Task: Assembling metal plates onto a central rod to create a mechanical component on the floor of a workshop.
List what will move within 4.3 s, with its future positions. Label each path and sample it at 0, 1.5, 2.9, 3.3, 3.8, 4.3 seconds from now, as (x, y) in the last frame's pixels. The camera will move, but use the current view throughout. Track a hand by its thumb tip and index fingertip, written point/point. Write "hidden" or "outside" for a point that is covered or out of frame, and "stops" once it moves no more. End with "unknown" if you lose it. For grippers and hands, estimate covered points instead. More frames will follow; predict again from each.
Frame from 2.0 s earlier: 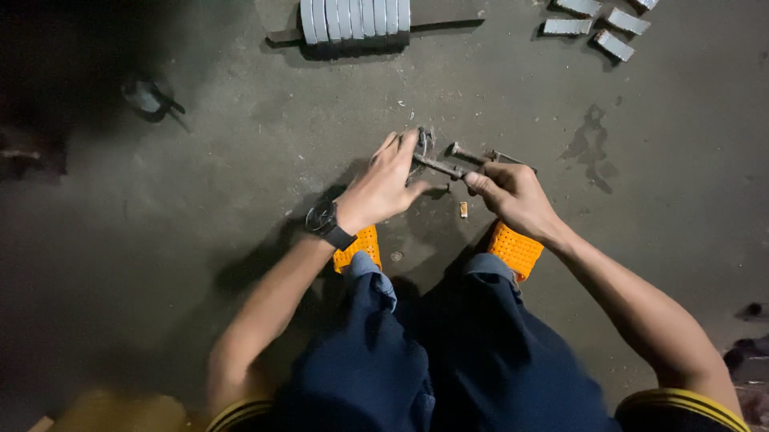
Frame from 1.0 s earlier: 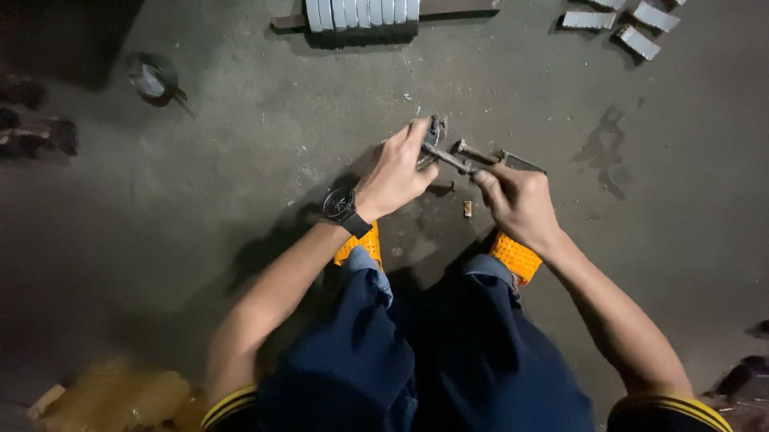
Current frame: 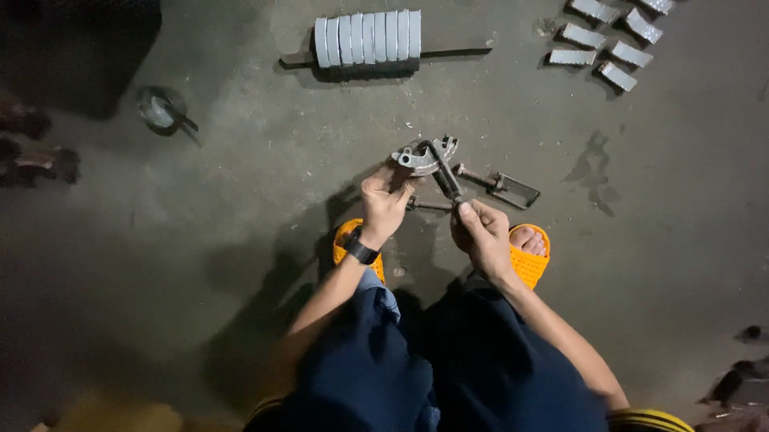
curved metal brake shoe: (424, 156) (432, 215) (423, 158) (413, 173) (316, 212) (425, 203)
steel screw clamp for brake shoe: (446, 179) (384, 239) (443, 182) (430, 201) (318, 229) (431, 232)
dark steel loop clamp with bolt: (419, 204) (419, 204) (419, 204) (402, 198) (387, 192) (428, 263)
left hand: (424, 178)/(415, 162) (406, 204)/(440, 195) (421, 189)/(422, 156) (413, 195)/(406, 169) (341, 204)/(325, 208) (419, 216)/(429, 197)
right hand: (461, 204)/(457, 227) (528, 208)/(520, 196) (460, 207)/(465, 200) (441, 212)/(446, 229) (404, 203)/(407, 188) (443, 287)/(418, 241)

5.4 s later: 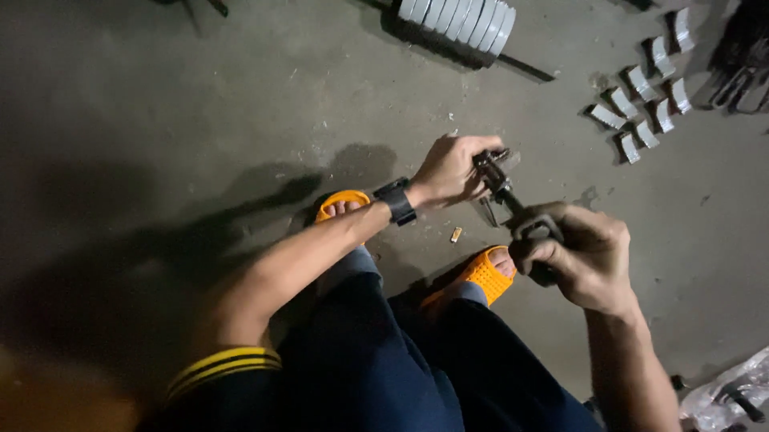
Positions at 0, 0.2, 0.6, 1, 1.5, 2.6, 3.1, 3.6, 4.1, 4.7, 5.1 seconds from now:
curved metal brake shoe: (493, 163) (485, 154) (476, 140) (493, 136) (505, 134) (526, 146) (433, 125) (424, 156) (440, 171) (220, 8) outside
steel screw clamp for brake shoe: (500, 187) (493, 175) (486, 153) (521, 191) (504, 176) (519, 178) (398, 136) (393, 160) (417, 174) outside outside
steel loop clamp with bolt: (485, 208) (485, 208) (485, 208) (485, 208) (485, 208) (485, 208) (482, 176) (509, 188) (539, 209) (521, 195) (517, 194)
dark steel loop clamp with bolt: (541, 246) (532, 232) (511, 196) (603, 262) (523, 205) (480, 240) (448, 207) stops
left hand: (498, 172)/(499, 163) (489, 166)/(492, 153) (488, 153)/(481, 135) (468, 173)/(497, 122) (458, 172)/(512, 116) (533, 206)/(539, 208) (391, 132)/(406, 124) (381, 158)/(390, 153) (401, 173)/(414, 167) (192, 27)/(192, 9) outside
right hand: (523, 255)/(512, 228) (512, 220)/(511, 207) (517, 165)/(511, 186) (589, 273)/(585, 257) (507, 205)/(523, 189) (518, 206)/(494, 232) (463, 212)/(488, 184) (523, 221)/(528, 204) (547, 223)/(556, 198) (521, 210)/(532, 199) (521, 222)/(545, 197)

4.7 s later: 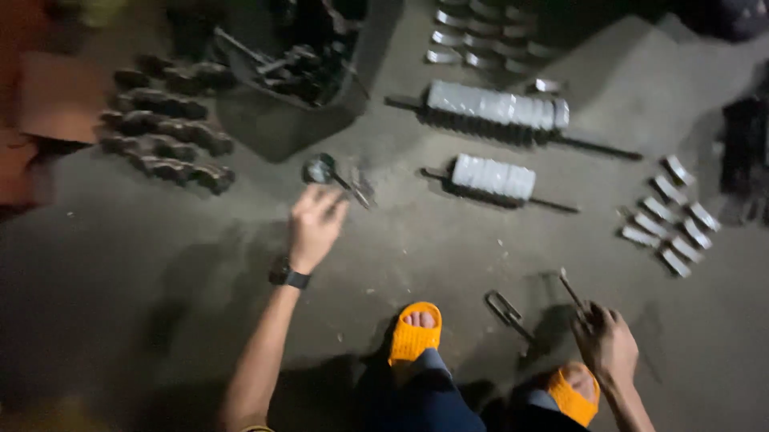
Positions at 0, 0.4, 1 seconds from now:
curved metal brake shoe: (358, 190) (310, 69) hidden
steel screw clamp for brake shoe: (340, 184) (293, 73) hidden
left hand: (344, 199)/(346, 191) (300, 83)/(285, 81) (310, 63)/(296, 68)
right hand: (575, 313)/(584, 304) (576, 323)/(594, 300) (601, 342)/(608, 333)

